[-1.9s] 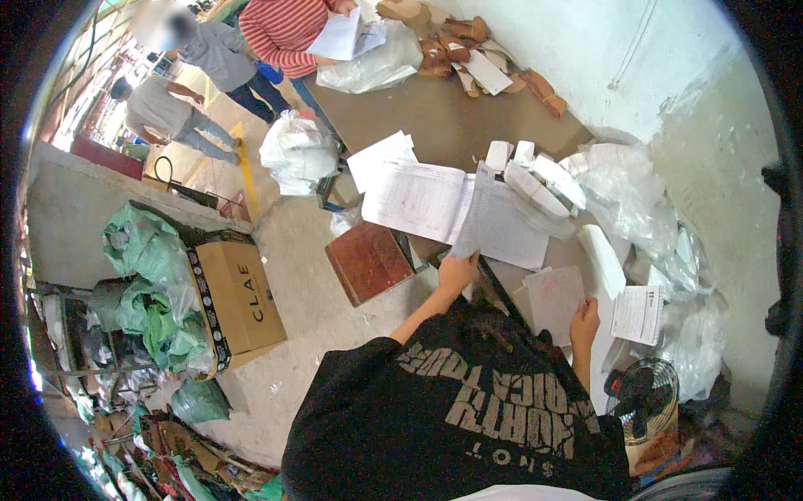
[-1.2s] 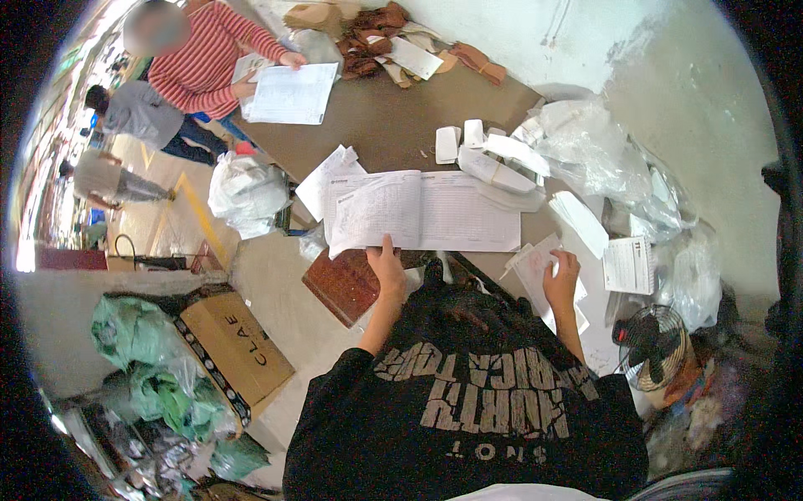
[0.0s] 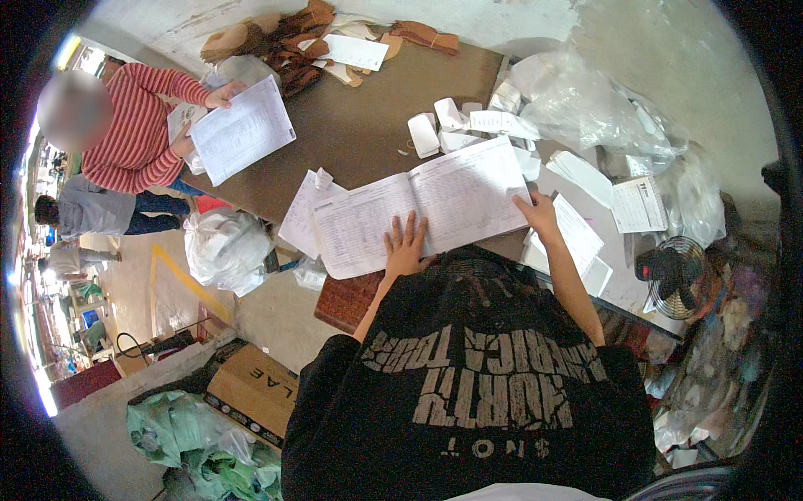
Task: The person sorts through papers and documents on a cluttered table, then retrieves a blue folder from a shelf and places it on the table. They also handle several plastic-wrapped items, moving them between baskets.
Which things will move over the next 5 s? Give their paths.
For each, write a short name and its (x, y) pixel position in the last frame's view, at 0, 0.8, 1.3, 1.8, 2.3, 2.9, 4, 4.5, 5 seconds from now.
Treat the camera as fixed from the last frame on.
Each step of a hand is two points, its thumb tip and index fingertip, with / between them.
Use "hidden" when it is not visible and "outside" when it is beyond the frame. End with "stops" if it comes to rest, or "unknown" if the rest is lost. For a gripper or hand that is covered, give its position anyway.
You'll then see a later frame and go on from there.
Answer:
open ledger book: (418, 207) (426, 223) (422, 222) stops
thin white curved strip: hidden (508, 178) (508, 178) (508, 178) (528, 172) (438, 224) hidden hidden hidden
banded bundle of white strips: (502, 123) (502, 123) (502, 123) (502, 123) (502, 123) (502, 123) (502, 123) (493, 124) (468, 59)
banded bundle of white strips: (506, 99) (506, 99) (506, 99) (506, 99) (506, 99) (506, 99) hidden hidden (483, 19)
right hand: (512, 199)/(519, 198) (522, 253)/(527, 267) (521, 252)/(523, 261) (535, 223)/(532, 185) (563, 190)/(560, 179) (469, 243)/(469, 234) (510, 138)/(486, 99) (517, 137)/(489, 118) (485, 73)/(468, 60)

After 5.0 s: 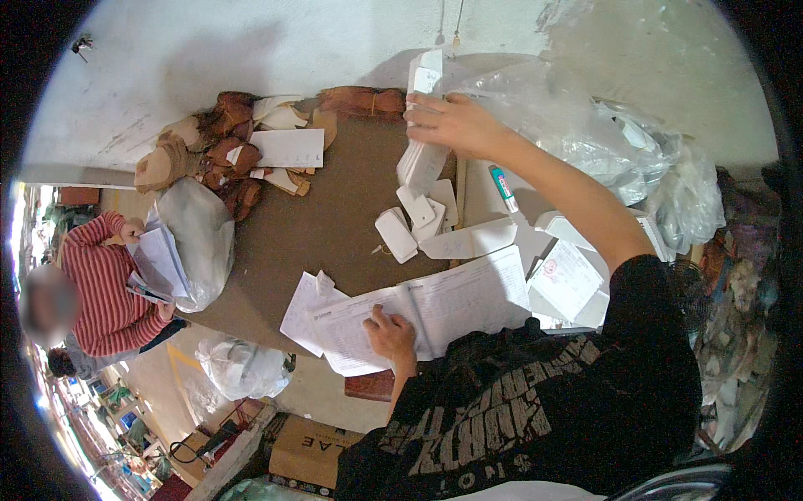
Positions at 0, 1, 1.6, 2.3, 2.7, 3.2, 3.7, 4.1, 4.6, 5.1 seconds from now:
banded bundle of white strips: (423, 155) (404, 124) (407, 141) (420, 133) stops
banded bundle of white strips: (425, 78) (423, 103) (418, 116) (443, 126) stops
banded bundle of white strips: (469, 239) (469, 239) (469, 239) (469, 239) (442, 237) (392, 131) stops
left hand: (391, 318)/(378, 307) (390, 318)/(378, 306) (392, 319)/(379, 307) (391, 320)/(378, 308) (391, 318)/(377, 307) (391, 317)/(377, 305) (390, 312)/(375, 300) (385, 306)/(371, 296) (392, 328)/(387, 318) (410, 333)/(400, 326)
right hand: (445, 143)/(421, 135) (421, 127)/(446, 112) (407, 152)/(434, 134) (442, 187)/(444, 163) (458, 252)/(448, 216) (405, 173)/(419, 155) (502, 279)/(498, 268) outside (490, 360)/(482, 356) (498, 305)/(504, 301)

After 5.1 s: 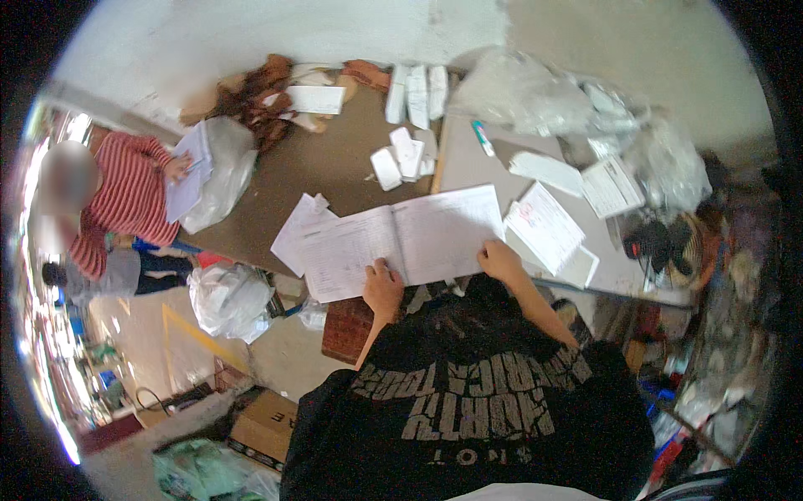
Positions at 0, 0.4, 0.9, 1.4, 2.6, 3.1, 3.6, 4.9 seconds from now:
left hand: (390, 271)/(382, 263) (397, 271)/(388, 263) (397, 271)/(389, 263) (397, 270)/(388, 264) (396, 268)/(387, 262) (396, 271)/(386, 262) (395, 270)/(386, 263) (406, 202)/(404, 205)
right hand: (479, 254)/(486, 254) (480, 253)/(490, 247) (466, 256)/(495, 241) (462, 257)/(492, 243) (460, 256)/(490, 242) (459, 255)/(491, 242) (460, 257)/(489, 243) (461, 241)/(463, 242)

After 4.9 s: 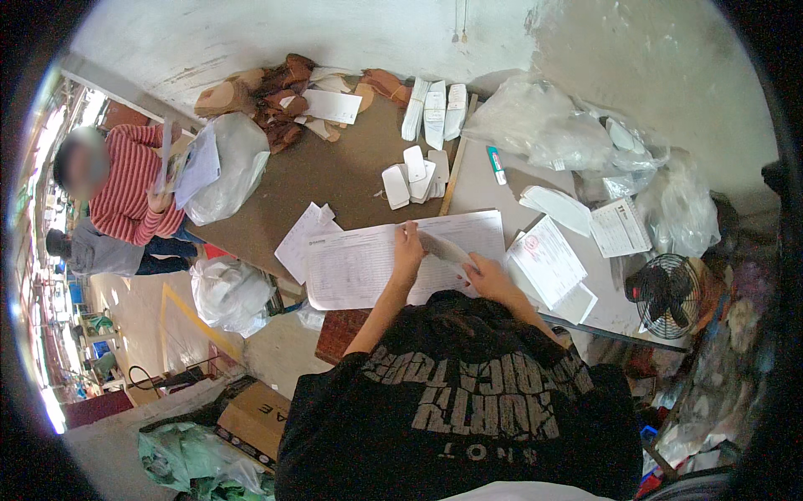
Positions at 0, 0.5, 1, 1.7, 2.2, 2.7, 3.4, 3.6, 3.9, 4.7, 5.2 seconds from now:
stack of small white cards: (414, 177) (416, 173) (423, 171) (426, 167) (392, 206) (436, 310) (424, 302) (416, 299) (413, 294) (525, 299) (557, 376)
left hand: (412, 222)/(411, 224) (412, 188)/(378, 176) (440, 188)/(402, 156) (425, 191)/(418, 155) (402, 217)/(408, 205) (433, 301)/(446, 284) (433, 293)/(432, 274) (396, 272)/(411, 267) (396, 270)/(410, 262) (477, 296)/(481, 287) (543, 318)/(541, 323)
right hand: (462, 268)/(464, 267) (474, 275)/(476, 272) (472, 275)/(475, 274) (469, 274)/(472, 273) (471, 264)/(479, 243) (421, 276)/(416, 277) (427, 279)/(423, 263) (420, 310)/(417, 281) (417, 312)/(411, 281) (520, 309)/(528, 304) (552, 379)/(550, 375)

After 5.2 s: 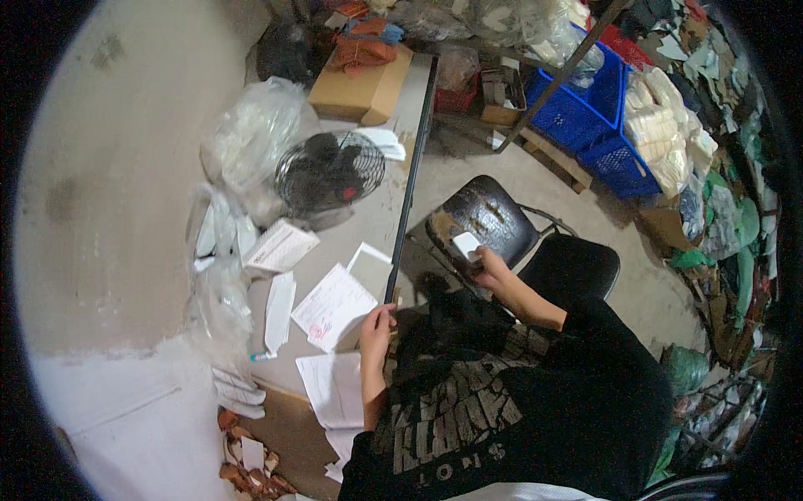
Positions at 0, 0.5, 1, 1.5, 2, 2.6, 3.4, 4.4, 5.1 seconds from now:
left hand: (385, 312)/(393, 308) (366, 316)/(369, 307) (369, 342)/(362, 331) (418, 388)/(402, 377) (505, 385)/(500, 379) (589, 311)/(581, 316) (582, 228)/(576, 225) (553, 216)/(549, 213) (556, 212)/(548, 210)
right hand: (474, 248)/(471, 247) (467, 177)/(467, 181) (451, 270)/(455, 267) (434, 385)/(433, 380) (533, 346)/(532, 343) (636, 291)/(636, 290) (572, 200)/(574, 198) (506, 149)/(506, 147) (522, 131)/(519, 120)

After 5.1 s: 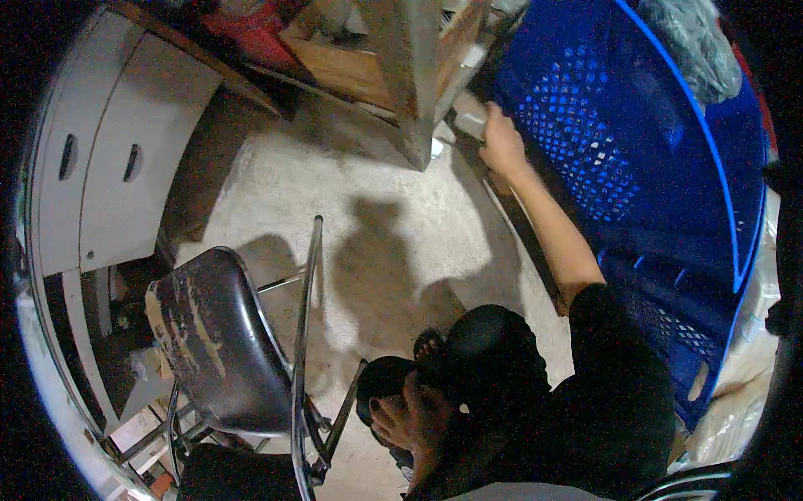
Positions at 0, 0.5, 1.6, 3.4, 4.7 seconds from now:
black folding chair: (235, 369) (235, 369) (220, 383) (128, 475) hidden
small clear plastic bag: hidden hidden (175, 500) (175, 500) (216, 461)
left hand: (428, 390)/(406, 377) (456, 430)/(443, 422) outside outside (228, 430)/(232, 431)
right hand: (488, 140)/(490, 111) (491, 31)/(480, 18) outside/(196, 491) (184, 483)/(189, 478) (218, 479)/(181, 453)

